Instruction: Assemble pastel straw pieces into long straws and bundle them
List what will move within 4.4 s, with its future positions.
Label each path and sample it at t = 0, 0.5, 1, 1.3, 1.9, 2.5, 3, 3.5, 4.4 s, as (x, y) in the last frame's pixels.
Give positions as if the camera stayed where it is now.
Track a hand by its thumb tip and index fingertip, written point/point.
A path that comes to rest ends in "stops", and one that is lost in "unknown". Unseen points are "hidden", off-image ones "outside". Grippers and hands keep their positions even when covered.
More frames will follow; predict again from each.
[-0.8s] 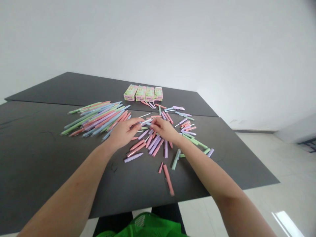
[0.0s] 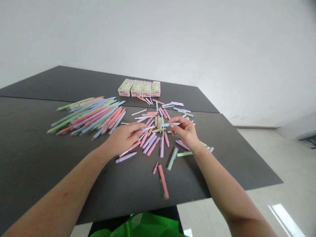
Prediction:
right hand: (170, 126)/(169, 124) (167, 129)/(165, 126) (171, 125)/(170, 124) (170, 126)/(169, 125) (166, 130)/(165, 127) (165, 131)/(165, 128) (165, 131)/(165, 128) (166, 131)/(166, 129) (167, 130)/(167, 127)

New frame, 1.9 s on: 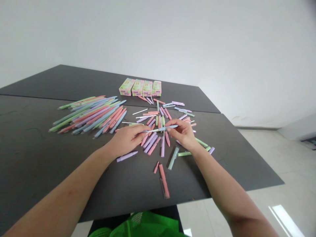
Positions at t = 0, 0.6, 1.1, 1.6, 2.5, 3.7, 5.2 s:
right hand: (167, 130)/(166, 127) (167, 131)/(166, 128) (166, 131)/(166, 128) (167, 131)/(167, 128) (168, 129)/(168, 127) (164, 133)/(164, 130) (174, 124)/(172, 123)

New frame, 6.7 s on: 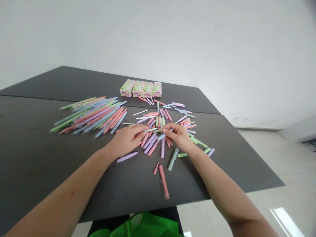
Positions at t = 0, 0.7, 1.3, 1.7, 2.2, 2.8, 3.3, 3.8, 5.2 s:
light blue tapered pen barrel: (163, 136) (164, 141) (168, 136) (170, 139) (173, 126) (180, 126) (167, 126) (165, 127) hidden
right hand: (162, 131)/(162, 132) (155, 147)/(156, 145) (164, 141)/(160, 141) (168, 139)/(159, 141) (177, 119)/(174, 125) (179, 128)/(177, 125) (165, 125)/(165, 123) (165, 125)/(165, 123) (156, 154)/(153, 154)

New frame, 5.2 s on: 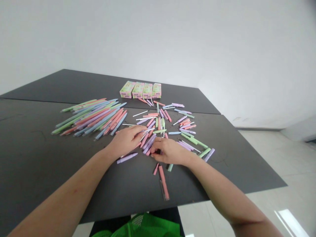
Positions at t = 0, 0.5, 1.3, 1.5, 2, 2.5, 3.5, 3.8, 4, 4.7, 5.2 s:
light blue tapered pen barrel: hidden (173, 129) (172, 131) (171, 132) (169, 133) (169, 134) (172, 128) (168, 125) (170, 124) (163, 127) (153, 133)
right hand: (155, 155)/(153, 155) (164, 130)/(163, 128) (163, 132)/(160, 130) (161, 133)/(159, 131) (160, 133)/(159, 133) (160, 134)/(157, 133) (174, 120)/(171, 122) (175, 120)/(170, 122) (177, 119)/(172, 121) (171, 123)/(167, 124) (162, 132)/(159, 130)

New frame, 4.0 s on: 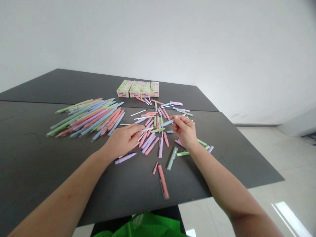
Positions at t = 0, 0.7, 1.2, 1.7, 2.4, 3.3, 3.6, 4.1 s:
light blue tapered pen barrel: (168, 122) (161, 126) (151, 131) (151, 131) (152, 133) stops
right hand: (175, 117)/(170, 120) (169, 121)/(165, 122) (160, 130)/(157, 128) (160, 130)/(157, 128) (159, 129)/(160, 136) (159, 129)/(159, 140) (157, 135)/(158, 131) (157, 135)/(157, 131)

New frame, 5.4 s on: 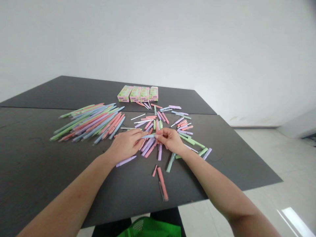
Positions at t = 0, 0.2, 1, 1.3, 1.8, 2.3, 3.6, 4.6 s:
light blue tapered pen barrel: (151, 136) (152, 129) (121, 117) (125, 123) (130, 123) hidden hidden (120, 125)
left hand: (143, 139)/(149, 134) (136, 132)/(141, 129) (110, 125)/(111, 115) (113, 123)/(115, 115) (127, 127)/(129, 123) (120, 130)/(121, 126) (129, 131)/(130, 134) (147, 137)/(148, 136)
right hand: (154, 136)/(156, 137) (162, 128)/(161, 129) (187, 120)/(186, 121) (183, 143)/(184, 142) (173, 142)/(175, 140) (173, 125)/(174, 130) (172, 129)/(173, 129) (147, 136)/(146, 136)

